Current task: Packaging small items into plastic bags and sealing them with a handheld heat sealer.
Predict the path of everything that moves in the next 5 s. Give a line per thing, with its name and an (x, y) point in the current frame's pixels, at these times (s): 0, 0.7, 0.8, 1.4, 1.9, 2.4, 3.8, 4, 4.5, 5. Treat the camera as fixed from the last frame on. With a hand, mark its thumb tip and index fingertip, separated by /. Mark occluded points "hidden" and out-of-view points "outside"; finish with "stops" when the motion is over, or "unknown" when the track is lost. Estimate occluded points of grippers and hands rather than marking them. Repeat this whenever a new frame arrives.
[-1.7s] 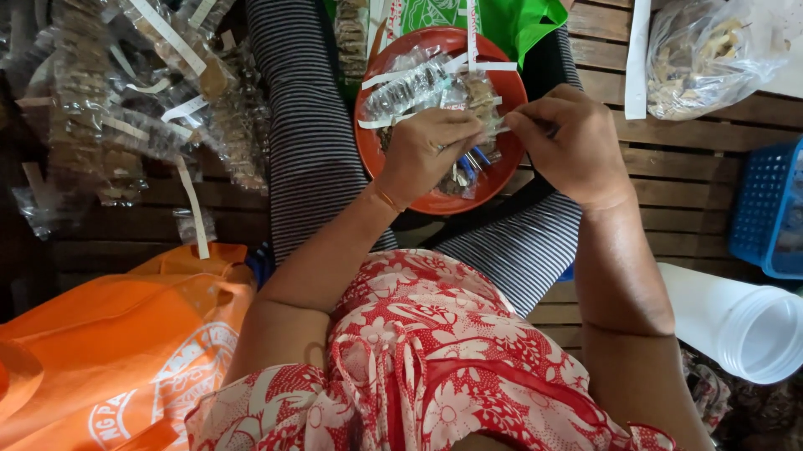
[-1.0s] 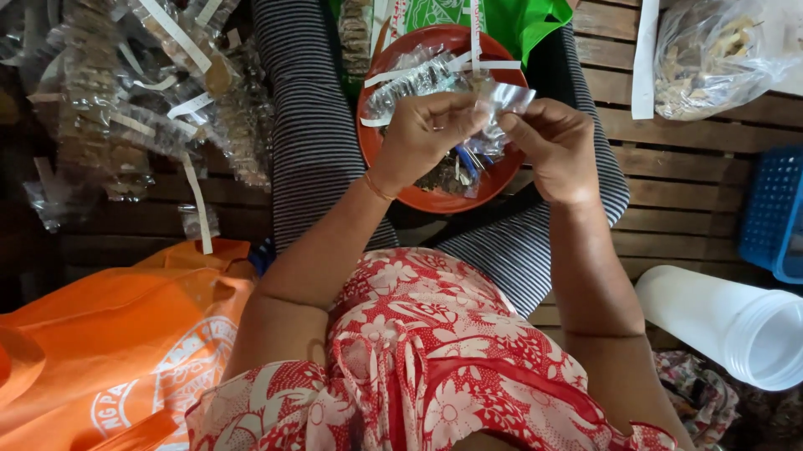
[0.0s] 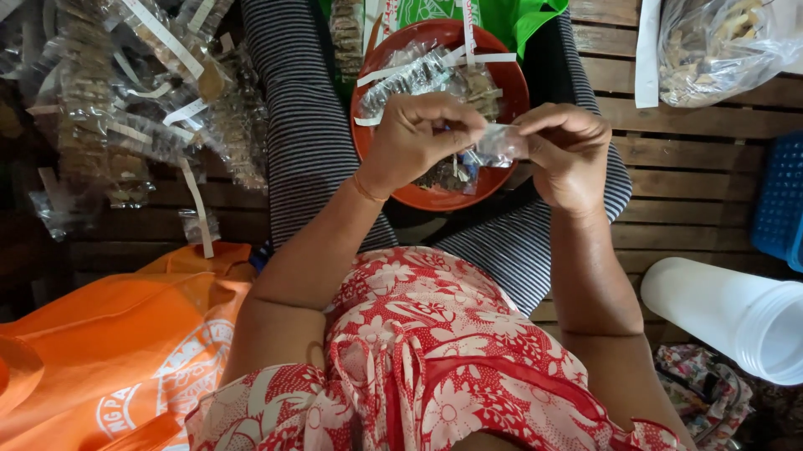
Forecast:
small clear plastic packet: (498, 143) (501, 132) (496, 134) (482, 153) (488, 177) (479, 181) (502, 158) (501, 158) (487, 170) (492, 123)
strip of filled packets on white card: (408, 79) (408, 79) (408, 79) (408, 79) (408, 79) (408, 79) (438, 79) (430, 73) (415, 87) (488, 140)
left hand: (474, 131)/(486, 116) (494, 114)/(498, 108) (495, 114)/(499, 104) (488, 148)/(483, 139) (469, 168)/(478, 157) (472, 176)/(470, 176) (443, 61)/(450, 51) (450, 44)/(451, 41) (433, 56)/(434, 46) (477, 119)/(499, 103)
right hand: (505, 133)/(519, 127) (525, 129)/(518, 100) (505, 123)/(504, 111) (496, 138)/(489, 147) (500, 167)/(488, 168) (487, 162)/(468, 157) (521, 148)/(519, 149) (521, 147)/(517, 150) (506, 158)/(504, 159) (521, 109)/(519, 111)

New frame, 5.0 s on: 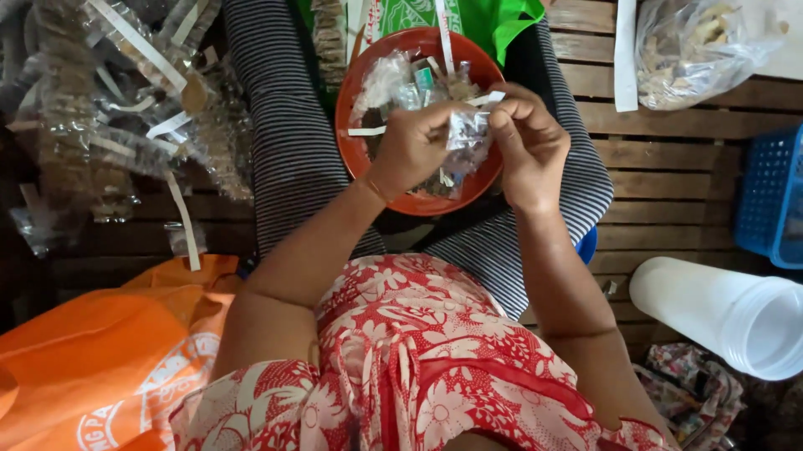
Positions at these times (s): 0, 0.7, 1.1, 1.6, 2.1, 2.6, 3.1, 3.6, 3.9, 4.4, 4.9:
small clear plastic packet: (469, 129) (488, 128) (490, 128) (492, 124) (484, 124) (476, 125) (469, 112) (447, 102) (445, 106) (462, 123) (470, 125)
strip of filled packets on white card: (462, 145) (473, 149) (477, 153) (482, 150) (484, 154) (477, 155) (469, 145) (442, 126) (439, 131) (453, 148) (462, 154)
blue stapler: hidden hidden hidden hidden hidden hidden hidden hidden (453, 166) (523, 79) (515, 84)
left hand: (455, 125)/(475, 109) (474, 127)/(480, 110) (472, 126)/(483, 102) (476, 130)/(493, 105) (486, 138)/(490, 129) (485, 138)/(483, 136) (475, 130)/(472, 137) (442, 109)/(447, 113) (442, 111)/(446, 124) (457, 131)/(462, 130) (474, 132)/(477, 129)
right hand: (495, 114)/(493, 117) (520, 113)/(514, 119) (521, 118)/(515, 125) (523, 114)/(520, 119) (518, 120)/(518, 128) (512, 119)/(512, 124) (516, 113)/(512, 118) (442, 165)/(460, 144) (452, 142)/(458, 132) (533, 90)/(517, 72) (513, 95)/(512, 81)

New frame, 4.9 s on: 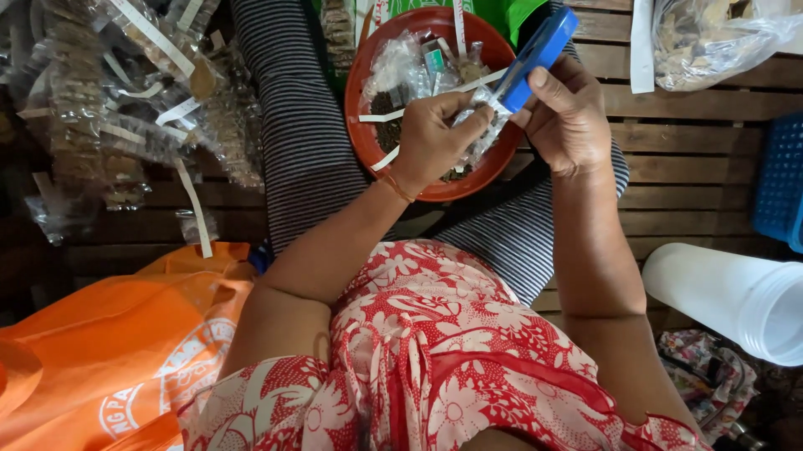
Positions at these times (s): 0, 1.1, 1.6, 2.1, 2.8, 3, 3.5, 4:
strip of filled packets on white card: (478, 135) (481, 146) (474, 145) (461, 65) (468, 25) (475, 41) (466, 71) (464, 91)
blue stapler: (536, 60) (533, 64) (528, 61) (496, 104) (454, 136) stops
left hand: (491, 112)/(494, 110) (513, 118)/(489, 137) (498, 103)/(492, 114) (452, 9)/(466, 19) outside outside outside (425, 35)/(429, 43)
right hand: (532, 73)/(531, 59) (517, 91)/(528, 70) (514, 77)/(525, 61) (490, 109)/(502, 99) (456, 153)/(469, 104) (507, 132)/(519, 52) (500, 137)/(503, 90) (498, 149)/(515, 86)

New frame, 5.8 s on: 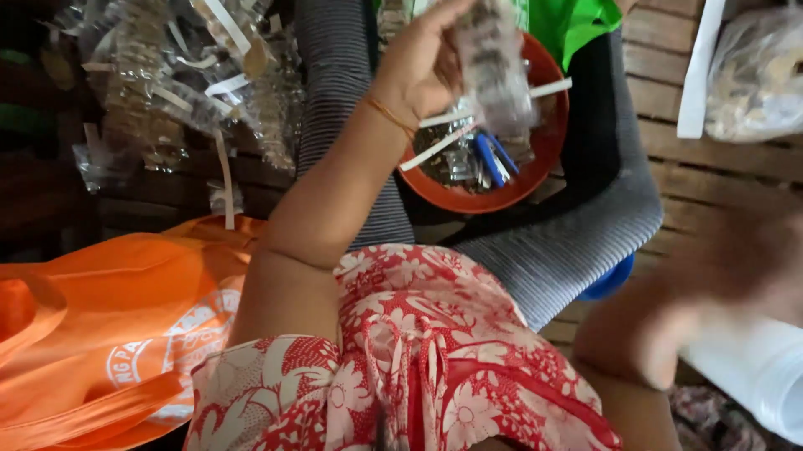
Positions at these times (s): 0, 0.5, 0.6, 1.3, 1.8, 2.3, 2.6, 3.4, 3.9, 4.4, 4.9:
strip of filled packets on white card: (494, 65) (485, 71) (482, 72) (471, 79) stops
small clear plastic packet: hidden hidden hidden (534, 141) (520, 142) (523, 147) (519, 148) (498, 145) (487, 135) (447, 109) (435, 114)
right hand: (782, 215)/(774, 227) (449, 190)/(463, 155) (449, 177)/(462, 151) (529, 143)/(551, 138) (512, 150)/(529, 142) (511, 147)/(529, 135) (507, 145)/(527, 136) (494, 156)/(502, 146) (508, 154)/(486, 148) (491, 134)/(487, 133) (463, 155)/(445, 144)

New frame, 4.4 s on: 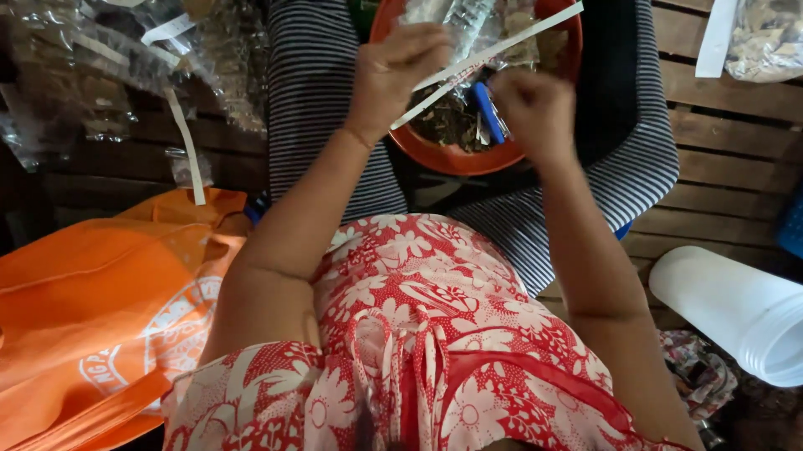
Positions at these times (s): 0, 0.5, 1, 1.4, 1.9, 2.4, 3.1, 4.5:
small clear plastic packet: (445, 53) (429, 59) (436, 67) (451, 75) (486, 99) (460, 80) (400, 48) (440, 81)
left hand: (448, 61)/(451, 39) (426, 61)/(426, 45) (425, 63)/(429, 48) (442, 78)/(450, 64) (466, 112)/(476, 96) (444, 98)/(450, 77) (377, 40)/(393, 28) (410, 64)/(442, 58)
right hand: (495, 82)/(489, 80) (459, 106)/(438, 91) (439, 129)/(445, 114) (445, 119)/(446, 114) (504, 98)/(504, 86) (510, 68)/(529, 68) (435, 133)/(437, 122) (502, 69)/(500, 74)

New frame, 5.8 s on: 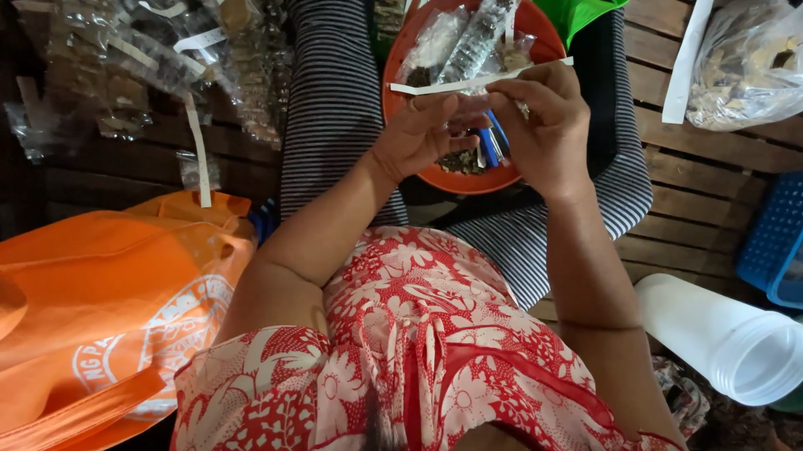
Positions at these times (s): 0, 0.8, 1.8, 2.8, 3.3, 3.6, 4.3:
small clear plastic packet: (469, 108) (454, 92) (476, 111) (451, 85) (473, 95) (477, 105) (454, 45)
left hand: (453, 102)/(480, 101) (434, 75)/(453, 75) (463, 103)/(485, 104) (439, 69)/(458, 67) (451, 83)/(472, 85) (460, 94)/(486, 94) (426, 40)/(450, 27)
right hand: (491, 94)/(495, 83) (432, 147)/(435, 132) (504, 85)/(495, 81) (431, 147)/(439, 128) (517, 77)/(526, 69) (504, 79)/(495, 76) (470, 141)/(467, 131)

